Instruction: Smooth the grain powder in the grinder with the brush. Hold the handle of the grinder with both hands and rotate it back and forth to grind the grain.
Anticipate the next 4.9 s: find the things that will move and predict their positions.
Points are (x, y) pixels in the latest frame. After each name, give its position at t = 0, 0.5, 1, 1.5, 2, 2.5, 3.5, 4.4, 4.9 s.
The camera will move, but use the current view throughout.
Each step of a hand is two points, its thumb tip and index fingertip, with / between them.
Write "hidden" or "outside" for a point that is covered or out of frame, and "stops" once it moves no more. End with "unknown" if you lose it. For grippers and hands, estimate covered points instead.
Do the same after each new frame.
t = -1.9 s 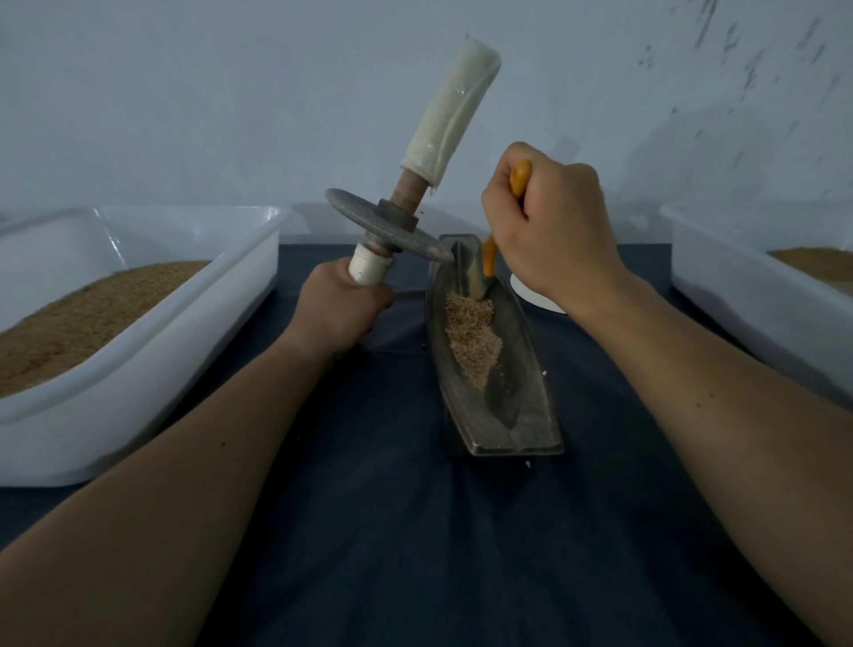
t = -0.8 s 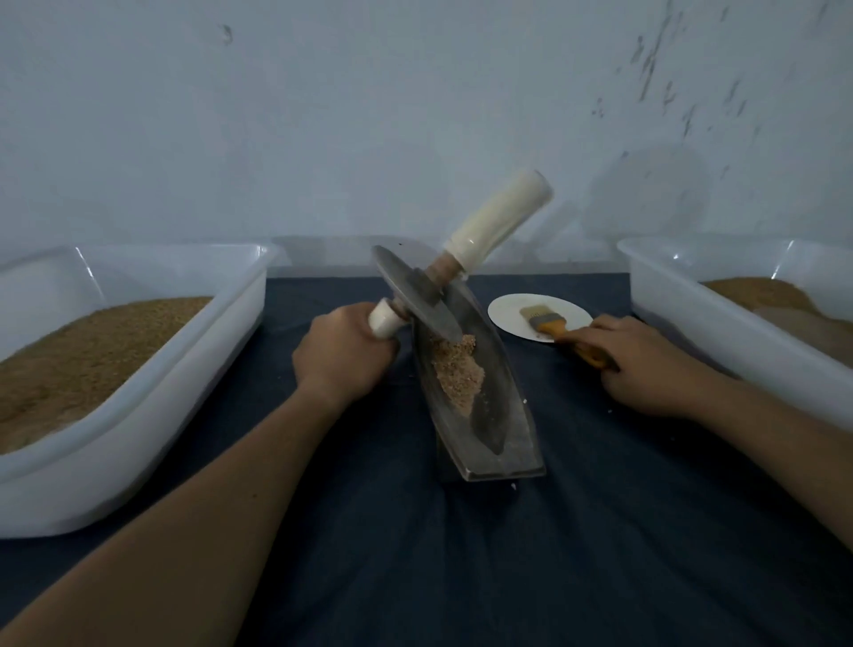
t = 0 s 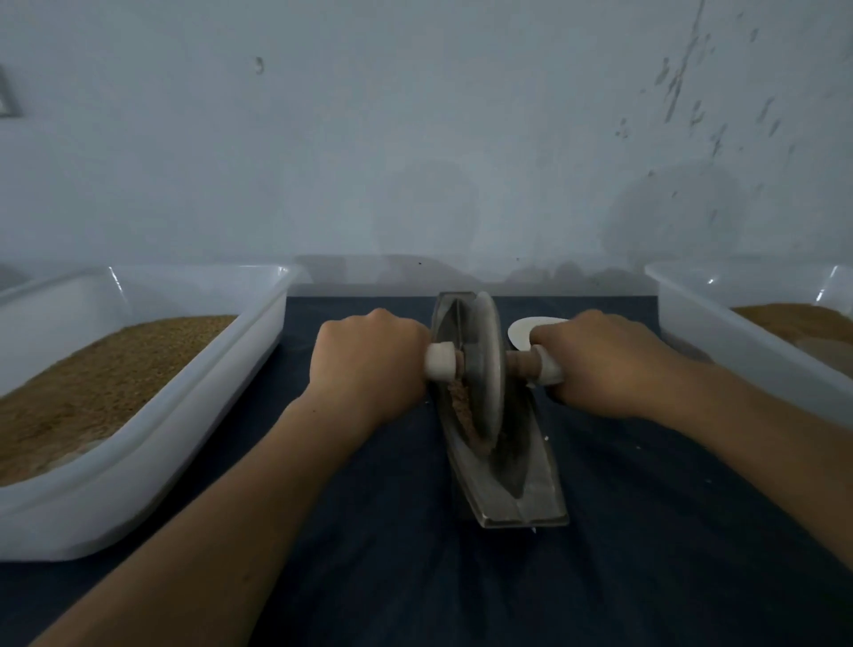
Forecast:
metal grinding wheel with white handles: (486, 365) (488, 379) (494, 382) (474, 367) (476, 345) (466, 343) (468, 314) (480, 355) (488, 372)
left hand: (407, 360)/(404, 359) (407, 385)/(398, 376) (408, 383)/(403, 372) (409, 377)/(404, 366) (413, 358)/(413, 349) (410, 345)/(398, 343) (401, 316)/(404, 309) (406, 356)/(403, 347) (400, 381)/(398, 365)
right hand: (546, 374)/(548, 361) (559, 387)/(576, 361) (554, 389)/(581, 377) (542, 376)/(562, 369) (532, 363)/(547, 356) (525, 344)/(534, 339) (501, 324)/(519, 322) (524, 354)/(541, 347) (547, 378)/(570, 370)

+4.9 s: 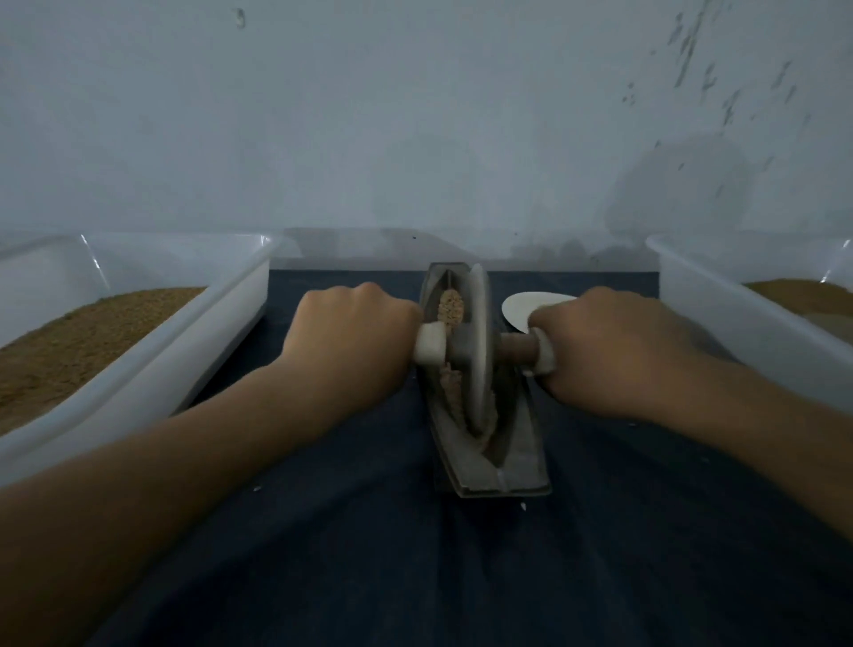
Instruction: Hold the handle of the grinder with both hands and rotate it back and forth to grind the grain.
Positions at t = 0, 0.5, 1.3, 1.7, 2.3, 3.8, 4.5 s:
metal grinding wheel with white handles: (477, 347) (480, 351) (463, 298) (461, 324) (461, 307) (476, 352) (464, 301)
left hand: (384, 356)/(381, 339) (377, 358)/(380, 342) (397, 291)/(400, 288) (384, 320)/(381, 314) (394, 305)/(388, 299) (367, 360)/(377, 344) (393, 290)/(397, 291)
right hand: (539, 354)/(563, 345) (541, 360)/(559, 344) (510, 313)/(517, 302) (525, 317)/(532, 305) (519, 310)/(531, 304) (556, 362)/(553, 344) (511, 309)/(521, 303)

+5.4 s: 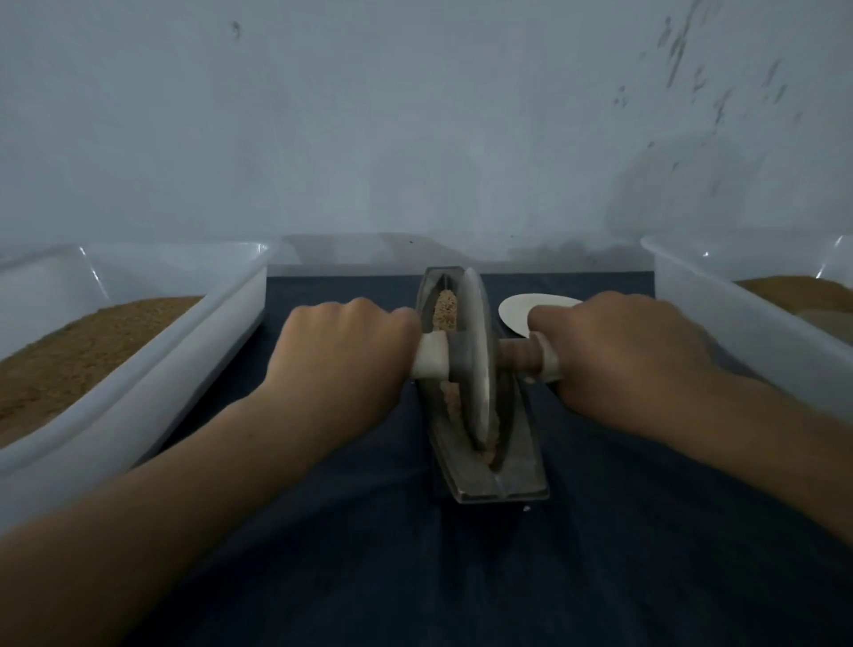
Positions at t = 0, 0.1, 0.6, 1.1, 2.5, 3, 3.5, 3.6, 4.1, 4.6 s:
metal grinding wheel with white handles: (476, 356) (469, 342) (467, 362) (475, 359) (456, 284) (453, 296) (461, 329) (454, 296) (412, 272) (344, 255)
orange-handled brush: hidden hidden hidden (549, 307) (549, 307) (549, 307) (549, 307) (549, 307) (549, 307) (576, 316)
left hand: (371, 360)/(373, 347) (376, 333)/(379, 325) (367, 374)/(366, 357) (361, 373)/(366, 352) (391, 288)/(389, 283) (389, 303)/(384, 299) (387, 324)/(388, 317) (396, 298)/(393, 296) (376, 317)/(370, 316) (353, 312)/(342, 315)
right hand: (563, 373)/(570, 346) (538, 349)/(542, 332) (572, 376)/(574, 345) (545, 357)/(565, 340) (510, 298)/(515, 293) (502, 296)/(510, 288) (517, 333)/(530, 321) (499, 302)/(511, 298) (569, 312)/(608, 270) (584, 334)/(575, 319)

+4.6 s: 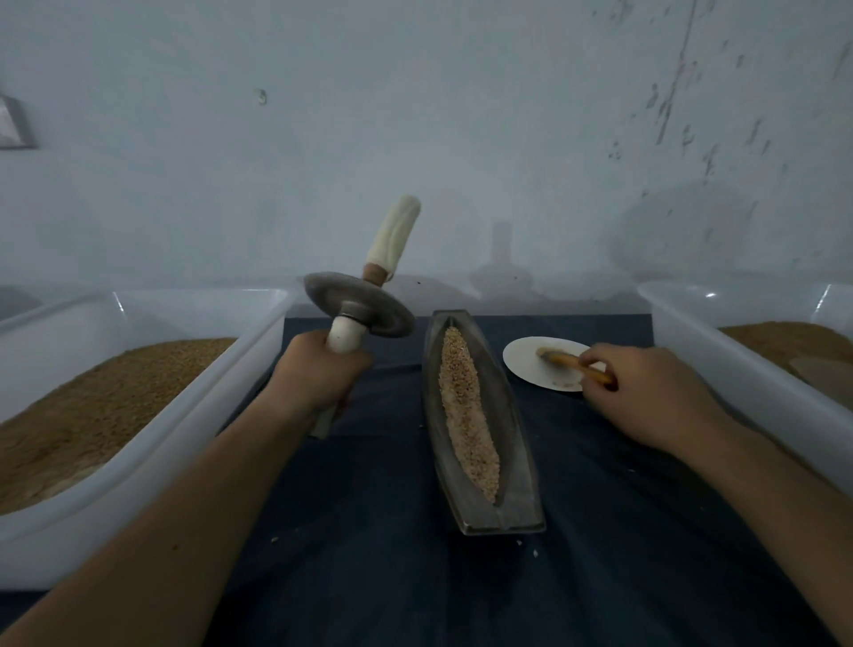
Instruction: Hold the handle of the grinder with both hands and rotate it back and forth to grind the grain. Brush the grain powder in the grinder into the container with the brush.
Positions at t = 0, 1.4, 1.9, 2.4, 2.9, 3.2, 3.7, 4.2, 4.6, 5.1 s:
metal grinding wheel with white handles: (359, 304) (345, 358) stops
orange-handled brush: (576, 364) (461, 317) (478, 345) (499, 335) (524, 320) (536, 294) (551, 258) (263, 71) outside outside
boat-shaped metal grinder trough: (477, 423) (477, 423) (477, 423) (477, 423) (480, 420) (473, 420) (503, 409) (197, 269) outside outside
left hand: (366, 358)/(355, 360) (341, 394)/(327, 386) (338, 395)/(322, 374) (443, 399)/(440, 415) (459, 442)/(473, 438) (449, 438)/(471, 434) (466, 431)/(475, 423) (220, 204)/(273, 238) outside outside
right hand: (585, 380)/(576, 366) (481, 293)/(483, 311) (490, 321)/(496, 340) (518, 306)/(517, 326) (545, 297)/(539, 313) (568, 276)/(554, 290) (601, 240)/(576, 251) (334, 65)/(316, 85) (17, 69)/(17, 88) outside

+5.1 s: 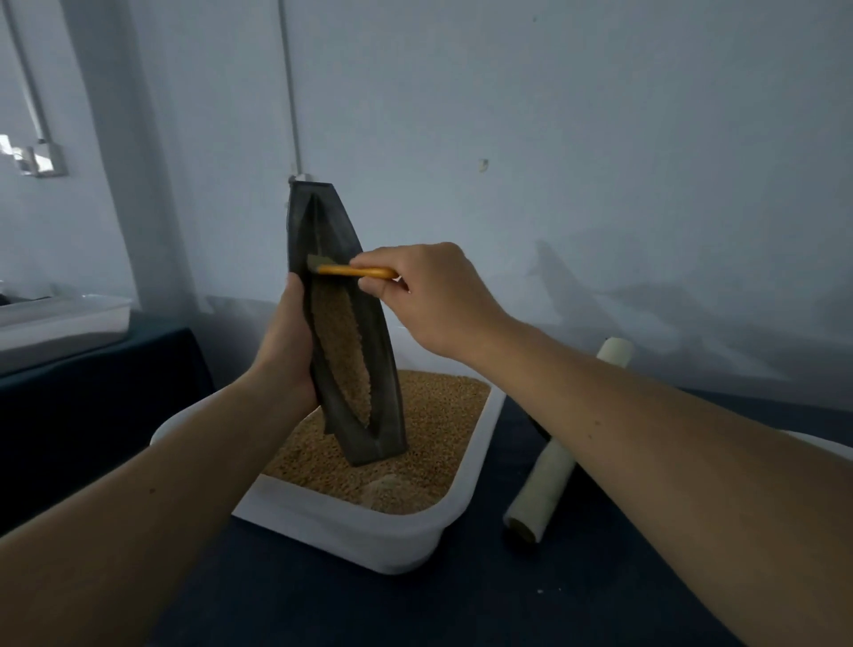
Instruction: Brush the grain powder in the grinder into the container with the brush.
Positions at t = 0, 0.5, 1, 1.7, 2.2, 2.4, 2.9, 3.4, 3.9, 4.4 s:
orange-handled brush: (350, 269) (381, 362) (356, 328) (405, 395) (396, 395) (410, 451) (424, 443) (421, 446) (413, 383) (505, 349)
boat-shaped metal grinder trough: (345, 327) (326, 304) (331, 310) (349, 276) (361, 265) (357, 273) (365, 271) (368, 271) (359, 274) (359, 265)
left hand: (299, 270)/(352, 290) (287, 281)/(335, 294) (288, 270)/(350, 289) (313, 251)/(357, 262) (325, 241)/(364, 256) (321, 248)/(360, 260) (327, 248)/(370, 259) (331, 245)/(372, 257) (325, 246)/(361, 256) (324, 220)/(368, 239)
right hand: (362, 278)/(351, 261) (387, 346)/(379, 348) (367, 343)/(358, 343) (422, 404)/(395, 398) (444, 404)/(386, 406) (479, 447)/(421, 456) (476, 446)/(411, 445) (450, 449)/(405, 445) (475, 390)/(416, 380) (556, 361)/(534, 331)

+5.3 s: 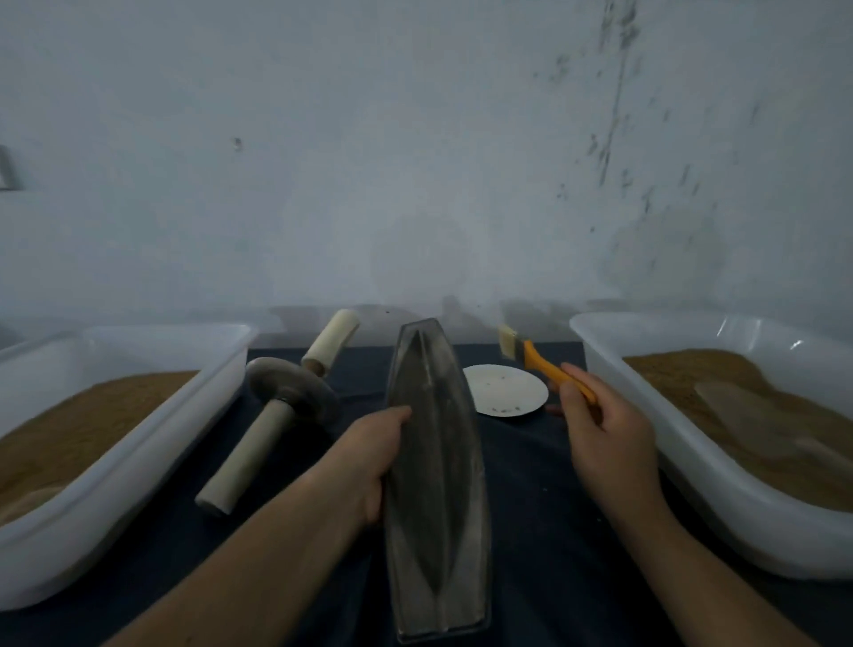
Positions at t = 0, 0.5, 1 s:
orange-handled brush: (548, 367) (535, 386) (531, 394)
boat-shaped metal grinder trough: (436, 474) (402, 458) (407, 459)
left hand: (415, 413)/(438, 434) (367, 415)/(375, 424) (368, 426)/(375, 445)
right hand: (567, 385)/(563, 361) (553, 402)/(551, 378) (542, 413)/(535, 374)

